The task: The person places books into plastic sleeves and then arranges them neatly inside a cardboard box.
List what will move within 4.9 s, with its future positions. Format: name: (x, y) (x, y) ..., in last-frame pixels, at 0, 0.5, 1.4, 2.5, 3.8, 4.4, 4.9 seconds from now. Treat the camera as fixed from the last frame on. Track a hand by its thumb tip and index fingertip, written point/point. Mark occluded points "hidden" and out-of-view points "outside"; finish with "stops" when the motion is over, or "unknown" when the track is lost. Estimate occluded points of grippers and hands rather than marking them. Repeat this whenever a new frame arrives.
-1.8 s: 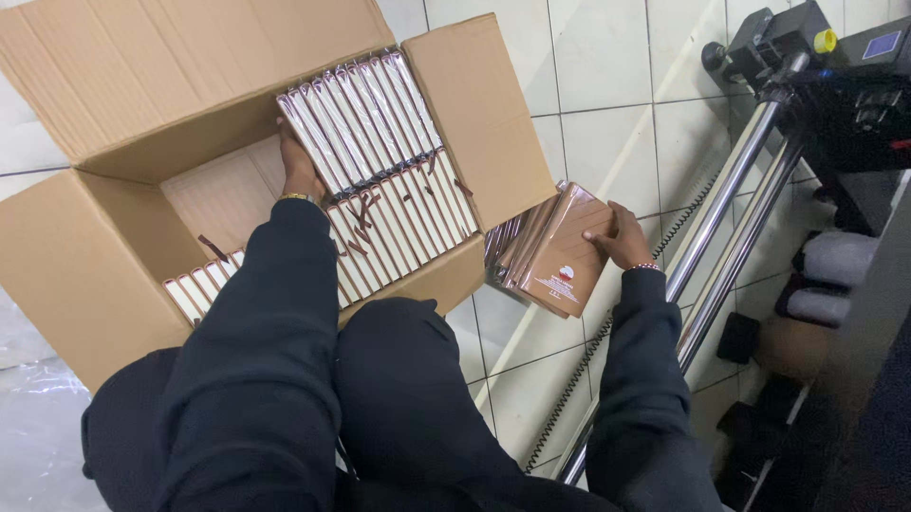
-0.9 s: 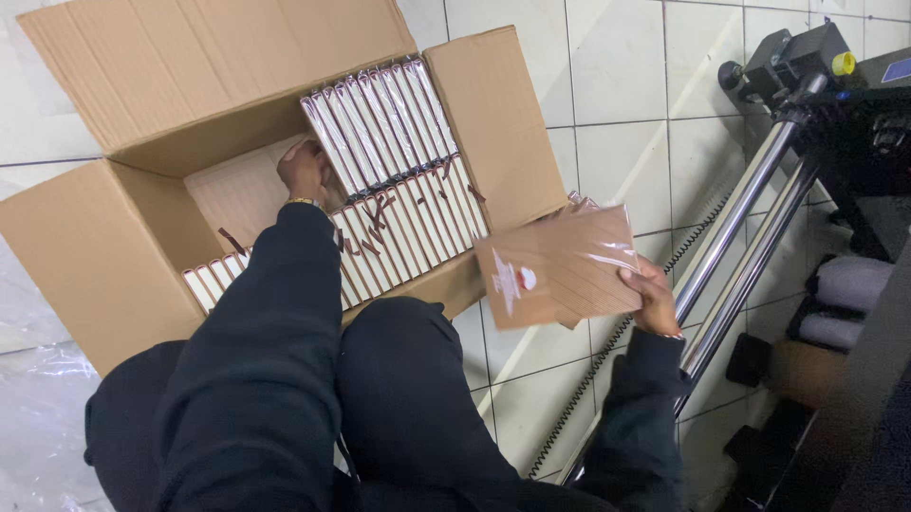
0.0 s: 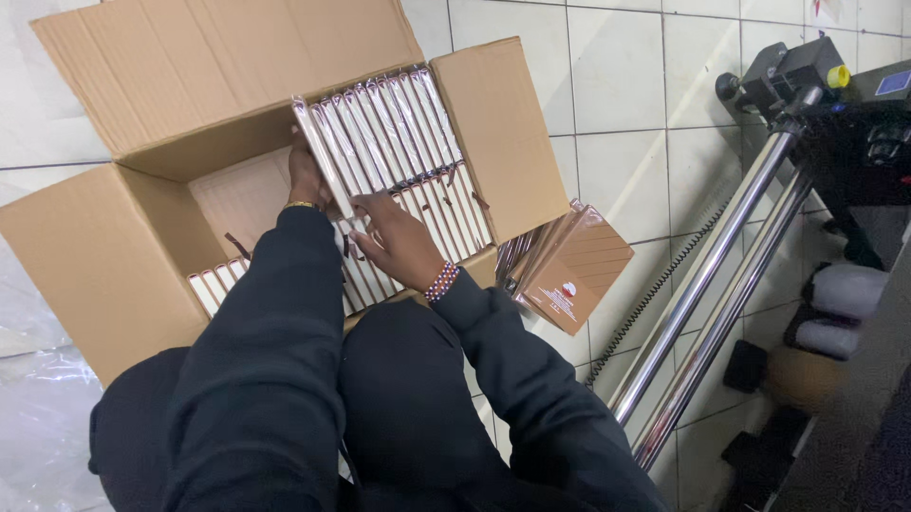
brown book in plastic sleeve: (576, 270) (576, 270) (585, 269) (482, 200) (309, 165) (300, 161) (284, 149)
brown book in plastic sleeve: hidden hidden hidden (547, 307) (563, 291) (563, 293) (580, 287)
left hand: (297, 124)/(318, 127) (305, 133)/(315, 137) (305, 126)/(327, 153) (293, 136)/(314, 155) (284, 126)/(314, 127) (293, 126)/(279, 131) (290, 130)/(276, 133)
right hand: (355, 234)/(354, 203) (511, 280)/(509, 268) (586, 256)/(622, 226) (568, 227)/(570, 216) (590, 267)/(615, 254) (590, 292)/(606, 298) (623, 288)/(626, 300)

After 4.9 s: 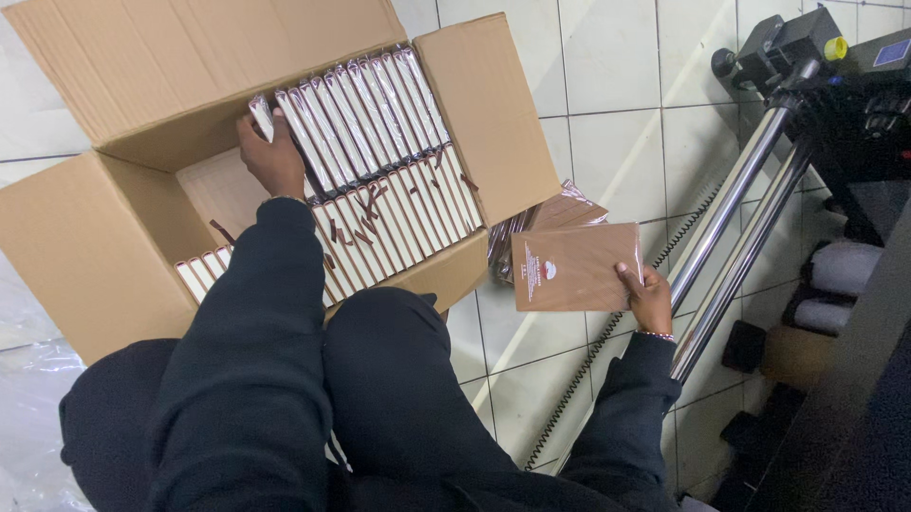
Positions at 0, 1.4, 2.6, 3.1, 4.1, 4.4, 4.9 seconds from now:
brown book in plastic sleeve: (270, 134) hidden (302, 136) stops
brown book in plastic sleeve: (576, 267) (266, 140) (288, 140) stops
brown book in plastic sleeve: (565, 213) (565, 213) (560, 247) (547, 252) (587, 270) (413, 159) (290, 115)
left hand: (276, 114)/(261, 118) (246, 112)/(264, 118) (272, 126)/(283, 133) (272, 118)/(287, 128) (229, 112)/(267, 130) (222, 117)/(277, 131) (234, 118)/(272, 128)
right hand: (618, 267)/(622, 279) (266, 169)/(282, 130) (563, 260)/(600, 264) (540, 300)/(540, 307) (634, 274)/(644, 273) (496, 183)/(505, 171) (308, 132)/(330, 119)

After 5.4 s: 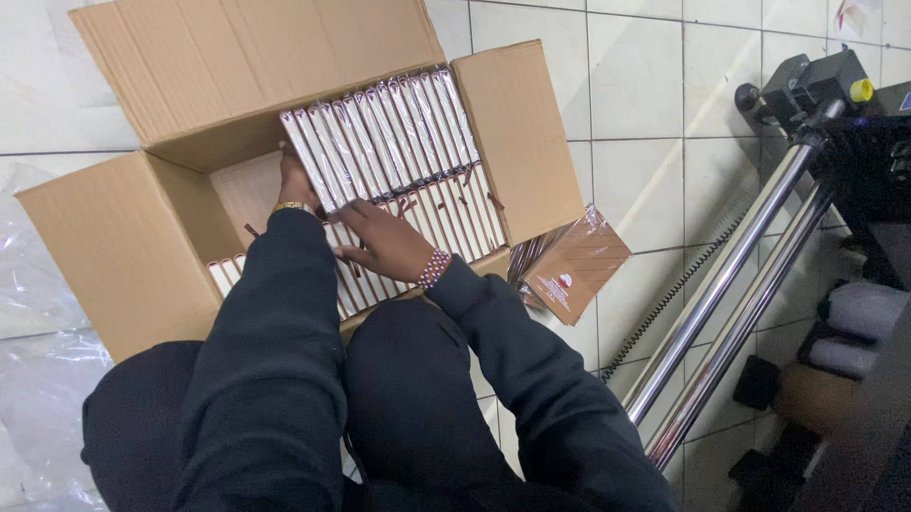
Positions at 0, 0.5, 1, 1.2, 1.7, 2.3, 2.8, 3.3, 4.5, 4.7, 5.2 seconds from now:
brown book in plastic sleeve: (576, 267) (576, 267) (600, 267) (591, 273) (583, 283) (589, 237) (297, 160) (298, 164) (305, 166) stops
brown book in plastic sleeve: hidden hidden hidden hidden (593, 307) (593, 307) (593, 307) (593, 307) (568, 293) (571, 295) (569, 251)
left hand: (277, 116)/(299, 141) (278, 128)/(291, 147) (294, 136)/(304, 149) (295, 139)/(306, 150) (294, 144)/(296, 157) (255, 136)/(303, 154) (248, 138)/(268, 148) (267, 162)/(283, 167) (291, 158)/(307, 166) (288, 160)/(303, 169) (282, 156)/(288, 163)
right hand: (335, 253)/(334, 226) (603, 247)/(608, 241) (589, 269)/(627, 240) (598, 283)/(628, 264) (614, 285)/(619, 293) (637, 265)/(640, 230) (316, 210)/(327, 180) (369, 262)/(366, 238) (585, 284)/(605, 299) (603, 290)/(606, 292) (609, 241)/(605, 221)

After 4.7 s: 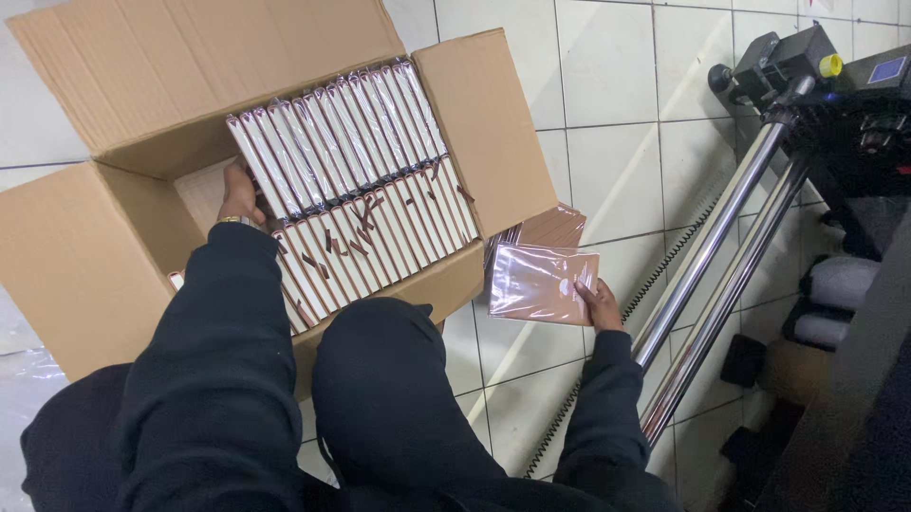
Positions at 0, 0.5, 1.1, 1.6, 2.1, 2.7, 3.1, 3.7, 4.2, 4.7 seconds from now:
brown book in plastic sleeve: (544, 284) (532, 240) (221, 162) (244, 169) (248, 171) (248, 171) (249, 172) (227, 178) (192, 192) (188, 177)
left hand: (246, 161)/(264, 170) (241, 158)/(250, 164) (210, 149)/(244, 158) (239, 162)/(248, 168) (249, 155)/(267, 159) (239, 142)/(264, 144) (223, 138)/(254, 139) (235, 149)/(210, 158) (206, 179)/(231, 162) (183, 182)/(154, 177)
right hand: (577, 277)/(581, 279) (573, 228)/(570, 208) (259, 215)/(263, 168) (372, 238)/(370, 224) (520, 241)/(519, 237) (543, 270)/(570, 278) (547, 268)/(578, 278) (302, 220)/(279, 193) (309, 232)/(279, 200) (303, 232)/(279, 198)

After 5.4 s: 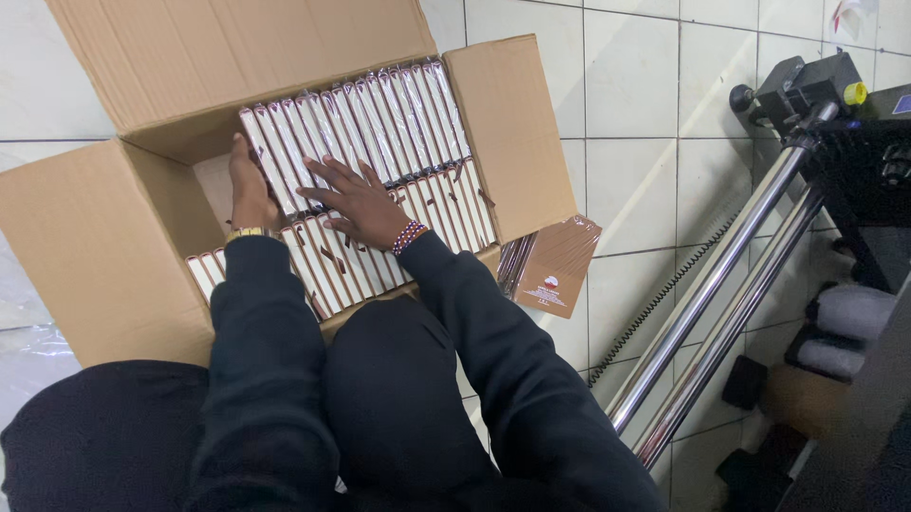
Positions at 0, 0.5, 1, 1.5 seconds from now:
brown book in plastic sleeve: (558, 266) (558, 266) (559, 286) (545, 323)
left hand: (236, 134)/(254, 142) (262, 144)/(270, 157) (253, 162)/(256, 170) (256, 163)/(260, 169)
right hand: (323, 224)/(298, 192) (588, 235)/(593, 229) (570, 276)/(596, 276) (547, 327)/(546, 339)

